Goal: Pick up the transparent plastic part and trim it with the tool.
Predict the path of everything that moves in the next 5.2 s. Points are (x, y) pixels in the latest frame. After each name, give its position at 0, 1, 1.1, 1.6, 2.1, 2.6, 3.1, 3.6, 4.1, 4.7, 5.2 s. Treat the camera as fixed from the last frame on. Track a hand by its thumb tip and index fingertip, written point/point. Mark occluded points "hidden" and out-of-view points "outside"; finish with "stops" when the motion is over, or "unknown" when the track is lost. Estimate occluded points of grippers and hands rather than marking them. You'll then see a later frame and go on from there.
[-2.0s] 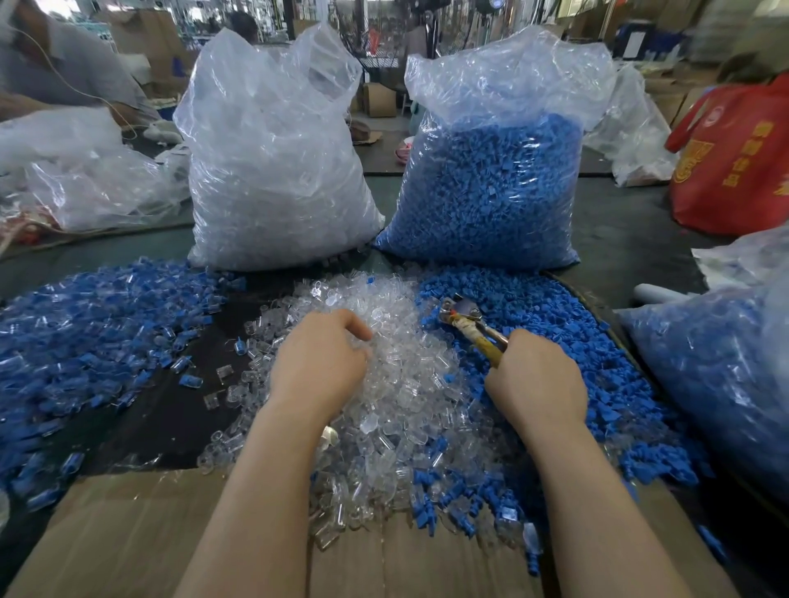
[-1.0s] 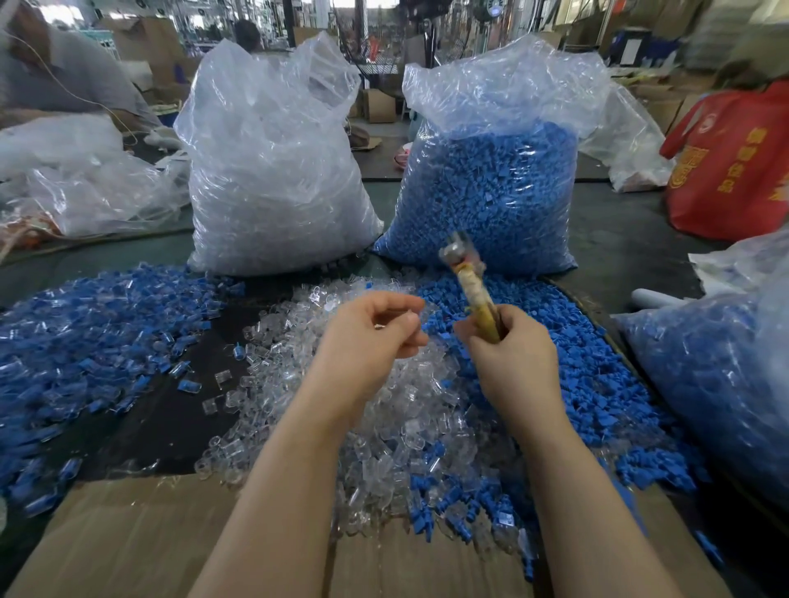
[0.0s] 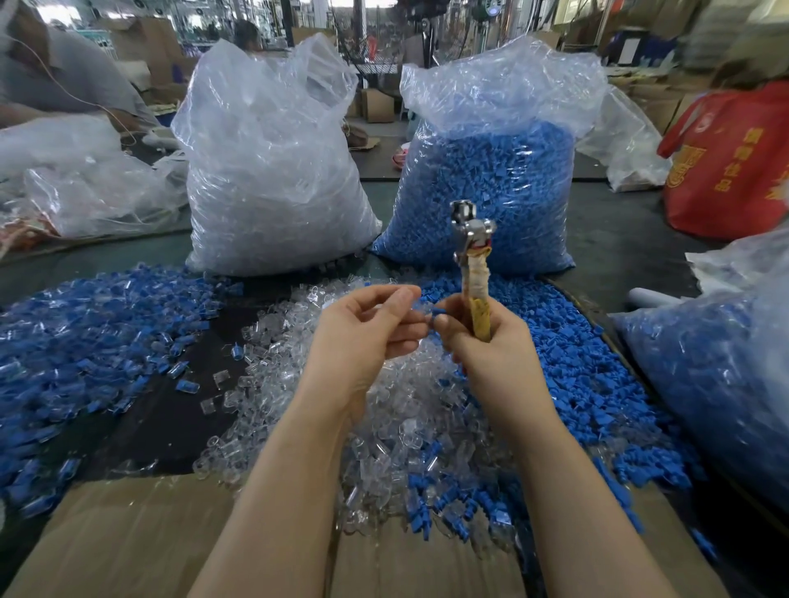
yellow-handled cutting pliers: (476, 274) (494, 265) (484, 267) (479, 269) (474, 269) (459, 274) (452, 292) (437, 317) (437, 321) (434, 323) (456, 318)
small transparent plastic part: (417, 311) (424, 306) (423, 306) (429, 298) (430, 296) (426, 298) (398, 279) (383, 276) (385, 277) (386, 279) (234, 299)
small blue plastic insert: (435, 313) (441, 308) (434, 305) (437, 301) (439, 301) (433, 303) (404, 288) (391, 285) (392, 285) (392, 286) (240, 300)
left hand: (410, 293)/(418, 290) (424, 319)/(423, 296) (429, 322)/(426, 297) (440, 318)/(429, 293) (440, 317)/(434, 293) (428, 308)/(428, 291) (404, 293)/(392, 271) (388, 290)/(377, 268) (389, 293)/(380, 269) (389, 294)/(385, 270) (236, 297)/(247, 290)
right hand: (433, 314)/(436, 313) (445, 302)/(448, 306) (441, 303)/(446, 310) (441, 302)/(447, 313) (443, 305)/(447, 312) (434, 309)/(435, 313) (435, 343)/(436, 335) (435, 370)/(440, 352) (440, 370)/(441, 352) (450, 375)/(441, 360) (463, 345)/(468, 337)

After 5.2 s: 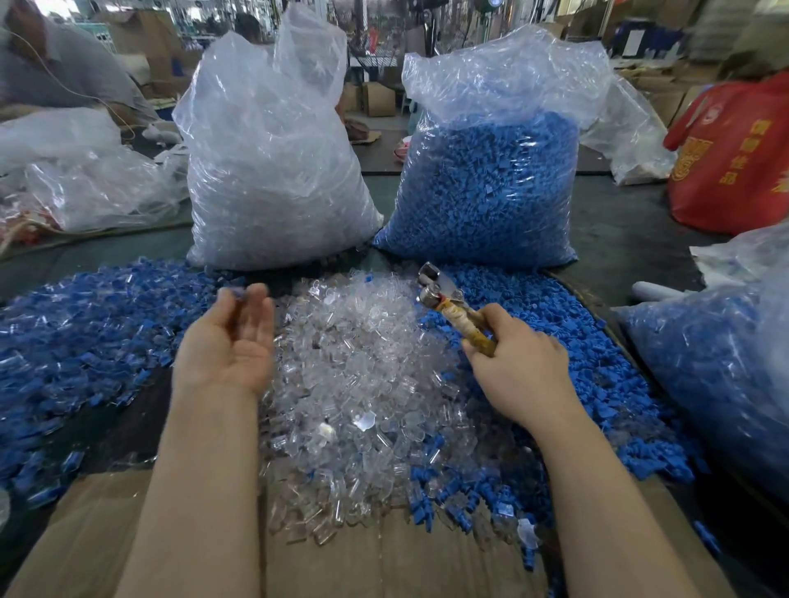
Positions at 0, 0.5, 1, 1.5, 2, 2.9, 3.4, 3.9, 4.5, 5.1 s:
yellow-handled cutting pliers: (459, 312) (474, 319) (469, 330) (465, 327) (462, 329) (494, 263) (483, 272) (468, 275) (462, 273) (457, 289)
small transparent plastic part: hidden hidden hidden (386, 316) (391, 288) (424, 300) (431, 301) (434, 298) (427, 297) (401, 275)
small blue plastic insert: hidden hidden hidden hidden hidden (448, 306) (442, 302) (441, 301) (436, 301) (408, 283)
left hand: (238, 290)/(248, 284) (218, 302)/(219, 295) (367, 347)/(367, 337) (395, 316)/(386, 314) (396, 281)/(391, 289) (423, 313)/(424, 293) (439, 320)/(432, 294) (437, 309)/(432, 289) (433, 310)/(428, 285) (410, 292)/(394, 268)
right hand: (466, 338)/(471, 330) (496, 352)/(509, 344) (493, 359)/(502, 352) (492, 358)/(501, 349) (481, 355)/(493, 351) (454, 296)/(455, 307) (448, 299)/(455, 310) (443, 301)/(451, 310) (437, 302)/(441, 310) (435, 337)/(439, 335)

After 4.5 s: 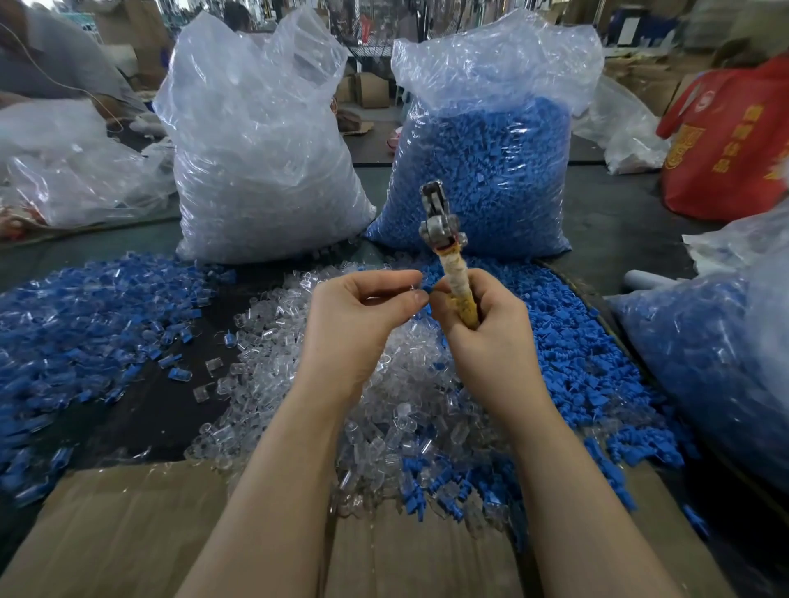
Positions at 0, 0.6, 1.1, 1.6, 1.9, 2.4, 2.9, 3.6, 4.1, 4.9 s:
yellow-handled cutting pliers: (452, 263) (448, 278) (428, 300) (426, 305) (426, 307) (422, 309) (470, 293) (481, 316) (480, 324) (478, 292)
small transparent plastic part: (418, 287) (391, 265) (372, 259) (374, 261) (375, 262) (367, 267) (192, 312) hidden hidden hidden
small blue plastic insert: (427, 291) (398, 274) (379, 267) (381, 269) (381, 270) (375, 272) (199, 315) hidden hidden hidden
left hand: (424, 300)/(418, 275) (400, 282)/(384, 259) (377, 277)/(363, 250) (377, 279)/(365, 252) (377, 281)/(368, 254) (375, 280)/(370, 252) (192, 311)/(205, 303) (381, 329)/(379, 308) (395, 336)/(389, 335) (399, 298)/(391, 284)
right hand: (428, 292)/(431, 300) (426, 328)/(430, 326) (424, 353)/(425, 340) (427, 355)/(428, 339) (442, 357)/(435, 346) (438, 360)/(431, 345) (478, 318)/(484, 308) (506, 345)/(518, 339) (506, 355)/(520, 347) (493, 327)/(500, 314)

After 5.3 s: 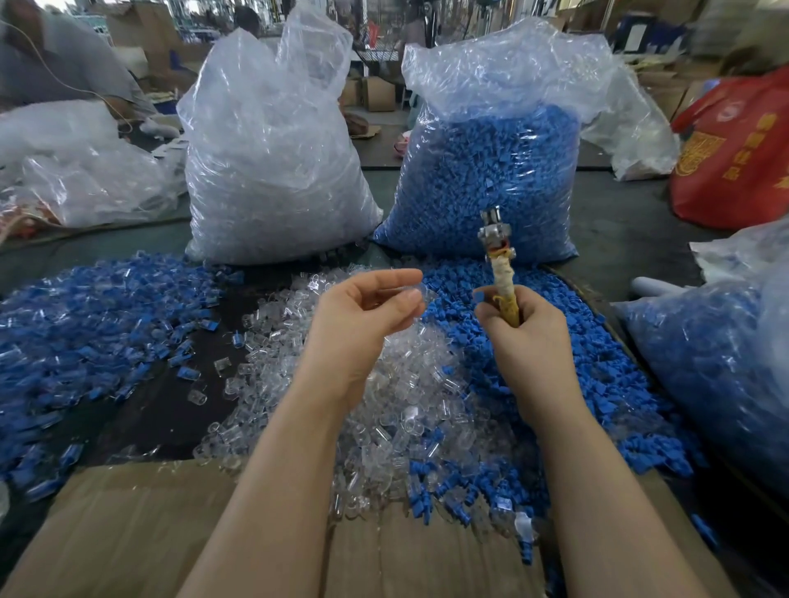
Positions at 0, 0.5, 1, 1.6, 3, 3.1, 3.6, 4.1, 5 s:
yellow-handled cutting pliers: (502, 269) (504, 262) (503, 261) (503, 265) (468, 285) (468, 285) (465, 278) (449, 291) (447, 313)
small transparent plastic part: (415, 285) (422, 290) (430, 286) (437, 285) (408, 265) (407, 266) (430, 291) (428, 298) (392, 269)
small blue plastic insert: (478, 297) (465, 294) (452, 293) (451, 290) (413, 274) (411, 274) (437, 297) (435, 303) (401, 277)
left hand: (419, 298)/(421, 277) (415, 296)/(422, 280) (431, 300)/(436, 281) (447, 306)/(442, 285) (414, 284)/(403, 265) (413, 285)/(404, 266) (434, 302)/(433, 282) (437, 310)/(436, 295) (399, 287)/(385, 262)
right hand: (480, 301)/(475, 300) (458, 299)/(463, 295) (458, 290)/(459, 295) (463, 288)/(463, 292) (450, 323)/(450, 320) (449, 319)/(453, 322) (440, 307)/(446, 308) (439, 318)/(449, 320) (435, 352)/(444, 347)

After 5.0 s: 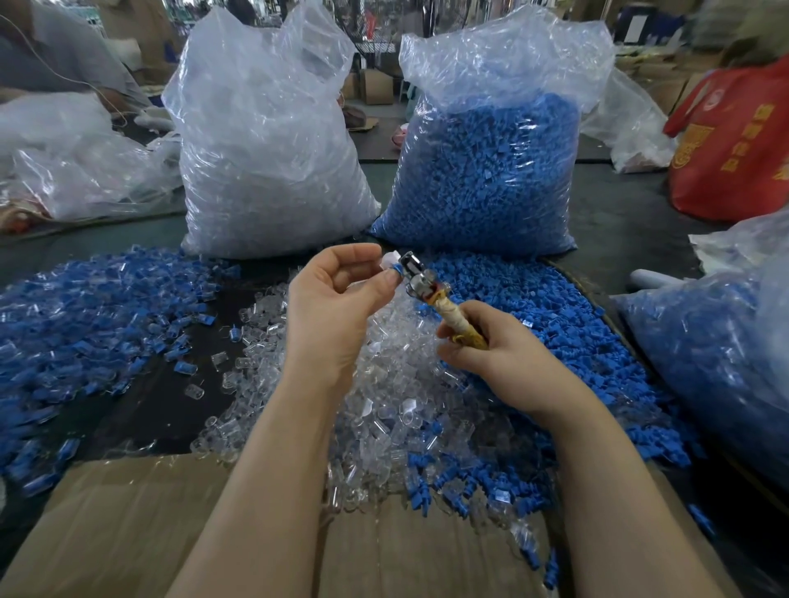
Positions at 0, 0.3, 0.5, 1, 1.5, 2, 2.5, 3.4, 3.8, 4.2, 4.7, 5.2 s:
yellow-handled cutting pliers: (445, 305) (443, 305) (440, 306) (439, 306) (434, 307) (434, 310) (436, 312) (480, 291) (484, 299) (473, 301) (425, 300) (478, 316)
small transparent plastic part: (390, 260) (390, 262) (389, 262) (385, 258) (386, 264) (386, 269) (387, 271) (192, 319) hidden hidden hidden hidden
small blue plastic insert: (398, 269) (397, 271) (396, 271) (392, 267) (392, 273) (393, 278) (393, 279) (196, 322) hidden hidden hidden hidden
left hand: (396, 279)/(382, 253) (395, 282)/(383, 252) (393, 280)/(383, 254) (392, 277)/(380, 252) (390, 280)/(379, 250) (394, 283)/(382, 251) (400, 283)/(384, 254) (189, 319)/(198, 312) (275, 294)/(273, 284) (411, 301)/(397, 296) (414, 251)/(407, 294) (391, 333)/(378, 302)
right hand: (433, 344)/(442, 339) (433, 348)/(440, 337) (436, 347)/(440, 338) (452, 349)/(445, 347) (442, 354)/(452, 338) (447, 354)/(449, 342) (452, 354)/(455, 347) (496, 315)/(500, 308) (508, 339)/(519, 337) (495, 328)/(504, 332) (439, 341)/(439, 299) (500, 344)/(519, 337)

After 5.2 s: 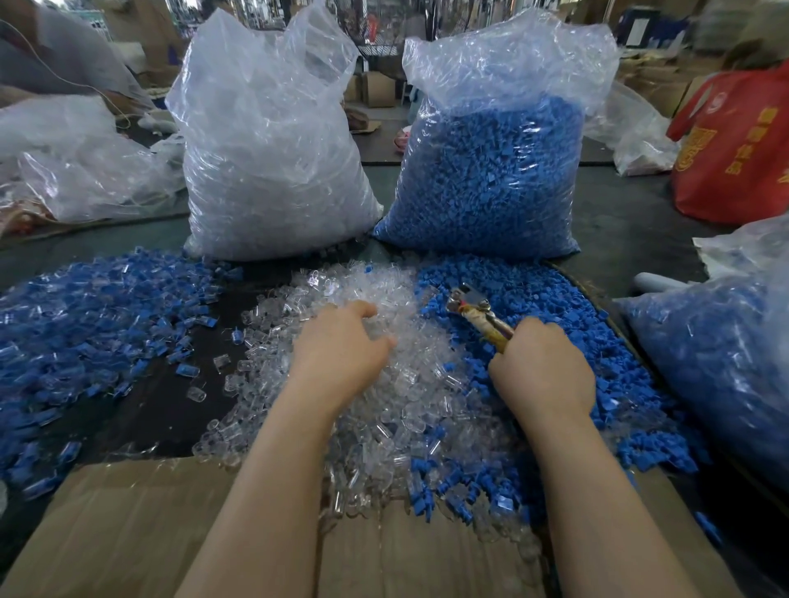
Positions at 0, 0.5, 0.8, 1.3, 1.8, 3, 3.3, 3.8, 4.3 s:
yellow-handled cutting pliers: (482, 319) (476, 324) (483, 297) (479, 274) (477, 267) (476, 264) (473, 267) (469, 268) (477, 264)
small transparent plastic part: hidden hidden (397, 306) (409, 299) (407, 295) (423, 308) (424, 310) (426, 305) (420, 284)
small blue plastic insert: hidden hidden hidden hidden hidden (439, 306) (438, 307) (437, 303) (427, 293)
left hand: (395, 336)/(382, 305) (392, 335)/(392, 321) (403, 303)/(397, 309) (423, 305)/(409, 291) (415, 299)/(407, 287) (427, 315)/(426, 299) (425, 317)/(428, 301) (437, 316)/(436, 296) (423, 297)/(421, 277)
right hand: (504, 348)/(523, 340) (506, 350)/(515, 343) (498, 325)/(507, 326) (462, 305)/(476, 313) (453, 306)/(460, 302) (436, 312)/(455, 304) (435, 314)/(454, 306) (433, 313)/(448, 305) (445, 295)/(447, 294)

